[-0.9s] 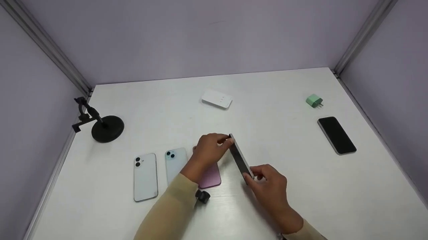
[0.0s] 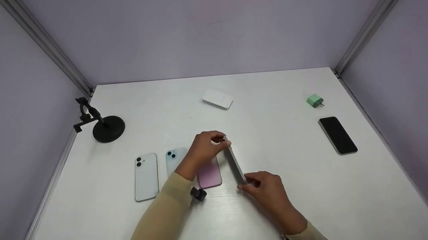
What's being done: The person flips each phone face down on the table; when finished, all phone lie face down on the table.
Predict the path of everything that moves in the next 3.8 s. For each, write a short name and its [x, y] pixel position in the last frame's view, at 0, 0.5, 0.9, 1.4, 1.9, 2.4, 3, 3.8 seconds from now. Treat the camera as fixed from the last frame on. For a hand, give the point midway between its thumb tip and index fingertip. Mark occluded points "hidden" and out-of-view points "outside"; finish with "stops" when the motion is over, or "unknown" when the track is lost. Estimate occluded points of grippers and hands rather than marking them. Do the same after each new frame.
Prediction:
green smartphone with black screen: [338, 135] [338, 135] [338, 135] [338, 135] [338, 135] [338, 135] [337, 136] [318, 141]
left hand: [229, 139] [225, 145] [227, 149] stops
right hand: [241, 180] [246, 179] [245, 180] [246, 181] [246, 178] [246, 177] [328, 141] [322, 146]

